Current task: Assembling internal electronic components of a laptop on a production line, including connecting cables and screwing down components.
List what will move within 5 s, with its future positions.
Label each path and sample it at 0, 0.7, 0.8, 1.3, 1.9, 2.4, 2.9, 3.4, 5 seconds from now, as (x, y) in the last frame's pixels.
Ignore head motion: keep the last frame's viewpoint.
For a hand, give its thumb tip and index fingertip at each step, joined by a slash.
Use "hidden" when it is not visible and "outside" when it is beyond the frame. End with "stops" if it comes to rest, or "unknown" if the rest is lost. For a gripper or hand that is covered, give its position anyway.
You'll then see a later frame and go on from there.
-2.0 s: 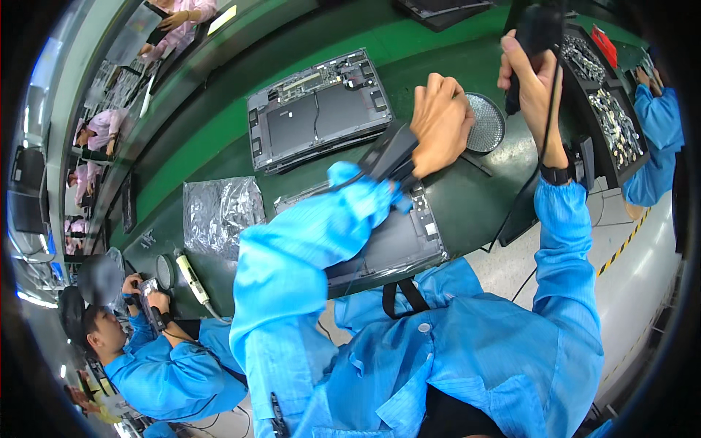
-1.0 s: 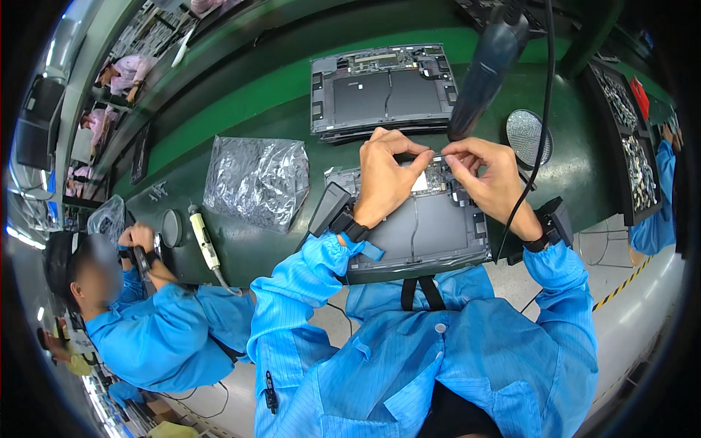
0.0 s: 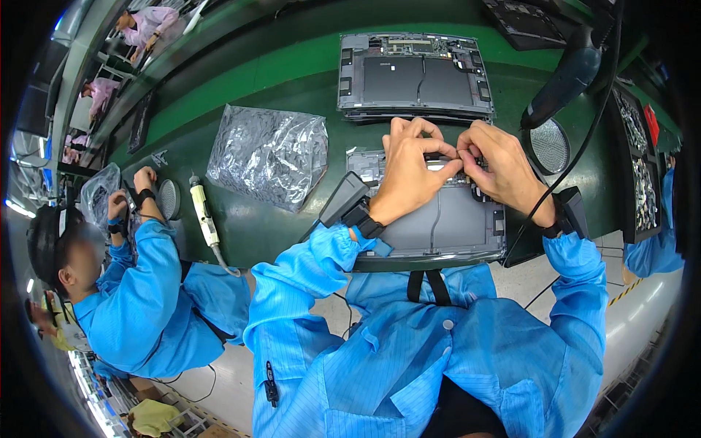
black tweezers: hidden hidden hidden hidden hidden hidden (535, 176) (471, 129) hidden
left hand: (453, 166)/(449, 156) (437, 177)/(434, 154) (438, 177)/(436, 153) (440, 179)/(441, 157) (438, 177)/(440, 153) (438, 178)/(439, 157) (425, 177)/(436, 156) (431, 179)/(439, 158) (430, 181)/(438, 163)
right hand: (466, 160)/(469, 150) (454, 154)/(453, 145) (454, 154)/(452, 145) (452, 152)/(451, 147) (453, 144)/(453, 140) (447, 145)/(447, 141) (544, 193)/(548, 187) (453, 144)/(454, 136) (490, 182)/(490, 166)

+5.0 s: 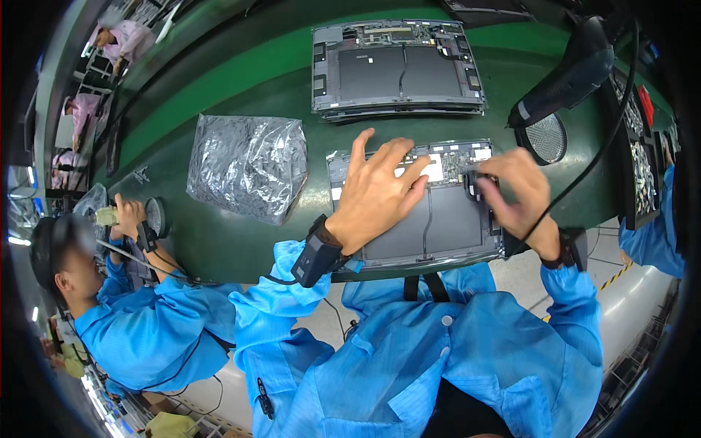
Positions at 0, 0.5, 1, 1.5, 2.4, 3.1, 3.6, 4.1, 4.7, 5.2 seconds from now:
open gray laptop chassis: (416, 206) (416, 206) (416, 206) (416, 206) (416, 206) (416, 206) (416, 206) (415, 205) (220, 82) (255, 61)
open gray laptop chassis: (491, 8) (491, 8) (491, 8) (491, 8) (491, 8) (491, 8) (491, 8) (491, 8) (491, 8) outside
left hand: (419, 180)/(426, 160) (421, 181)/(431, 156) (423, 180)/(428, 156) (426, 177)/(427, 156) (424, 177)/(427, 155) (423, 178)/(432, 154) (421, 178)/(439, 153) (335, 201)/(326, 179) (159, 110)/(169, 104) (209, 62)/(204, 61)
right hand: (484, 178)/(484, 161) (442, 161)/(440, 151) (445, 155)/(445, 148) (451, 158)/(446, 149) (454, 164)/(444, 151) (456, 158)/(448, 151) (485, 165)/(453, 152) (487, 194)/(494, 161) (559, 84)/(551, 89) (490, 2)/outside

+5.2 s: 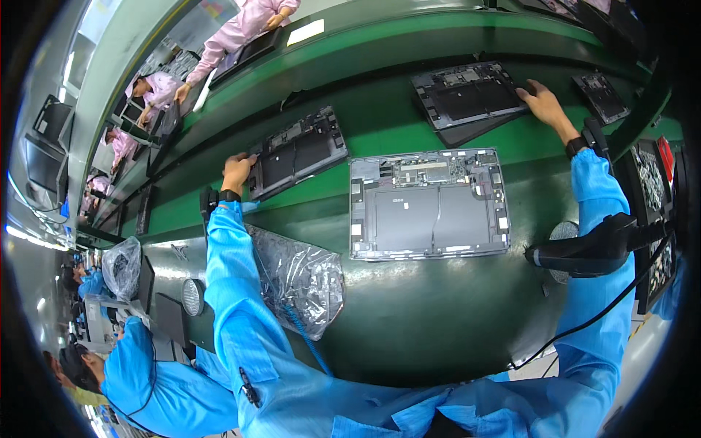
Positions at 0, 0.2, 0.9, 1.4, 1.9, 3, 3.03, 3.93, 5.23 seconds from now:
black electric screwdriver: (586, 250) (586, 250) (586, 250) (586, 250) (586, 250) (586, 250) (586, 250) (586, 250) (560, 252)
open gray laptop chassis: (296, 151) (277, 189) stops
open gray laptop chassis: (469, 95) (474, 96) (351, 143) (447, 319) (446, 313) (445, 322) stops
small laptop component: hidden hidden hidden hidden hidden (447, 304) (452, 303) (490, 331) hidden
left hand: (250, 150)/(246, 146) (344, 98)/(343, 109) (266, 159)/(284, 152) (382, 324)/(369, 292) (334, 268)/(334, 257) (436, 309)/(447, 307) (439, 308)/(451, 306) (465, 348)/(486, 335) (470, 321)/(488, 297)
right hand: (522, 89)/(529, 80) (510, 89)/(519, 90) (546, 202)/(539, 187) (487, 355)/(518, 307) (507, 349)/(523, 310) (452, 315)/(449, 301) (456, 314)/(454, 302) (493, 339)/(493, 335) (558, 258)/(555, 185)

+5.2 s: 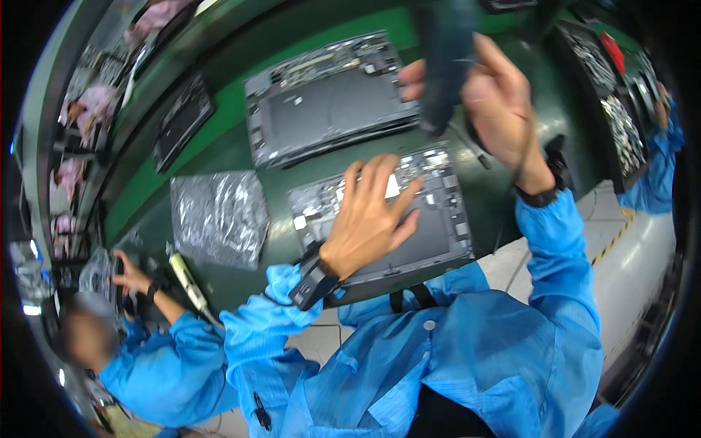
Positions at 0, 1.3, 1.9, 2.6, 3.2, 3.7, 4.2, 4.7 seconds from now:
black electric screwdriver: (444, 64) (581, 80) (563, 95) (447, 112) (440, 129) (471, 107) (590, 102) (582, 99)
left hand: (410, 214)/(419, 181) (403, 220)/(413, 187) (407, 215)/(417, 181) (413, 213)/(419, 181) (416, 211)/(422, 179) (408, 214)/(413, 186) (394, 219)/(409, 189) (396, 219)/(410, 190)
right hand: (460, 87)/(431, 22) (559, 68)/(550, 72) (560, 84)/(522, 73) (429, 112)/(416, 106) (420, 123)/(421, 125) (410, 128)/(415, 113) (570, 92)/(557, 90) (561, 92)/(550, 93)

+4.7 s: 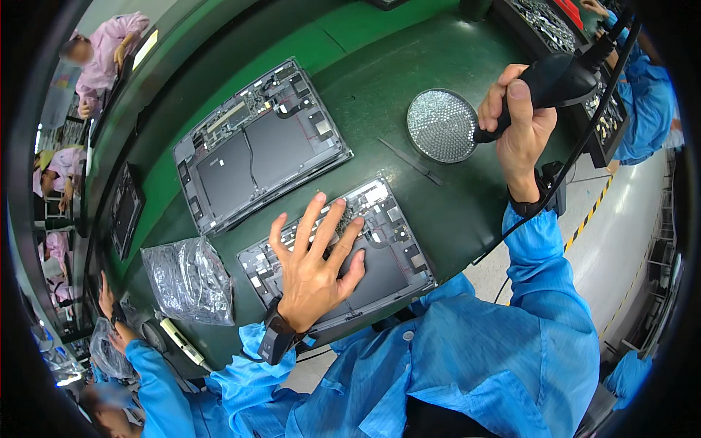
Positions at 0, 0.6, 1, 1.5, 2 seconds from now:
black electric screwdriver: (539, 90) (431, 143) (415, 149) stops
left hand: (352, 255)/(358, 225) (373, 213)/(361, 213) (371, 211)/(362, 201) stops
right hand: (511, 80)/(499, 83) (372, 166)/(357, 148) (360, 168)/(348, 154) (352, 162)/(358, 174) (356, 161)/(357, 162)

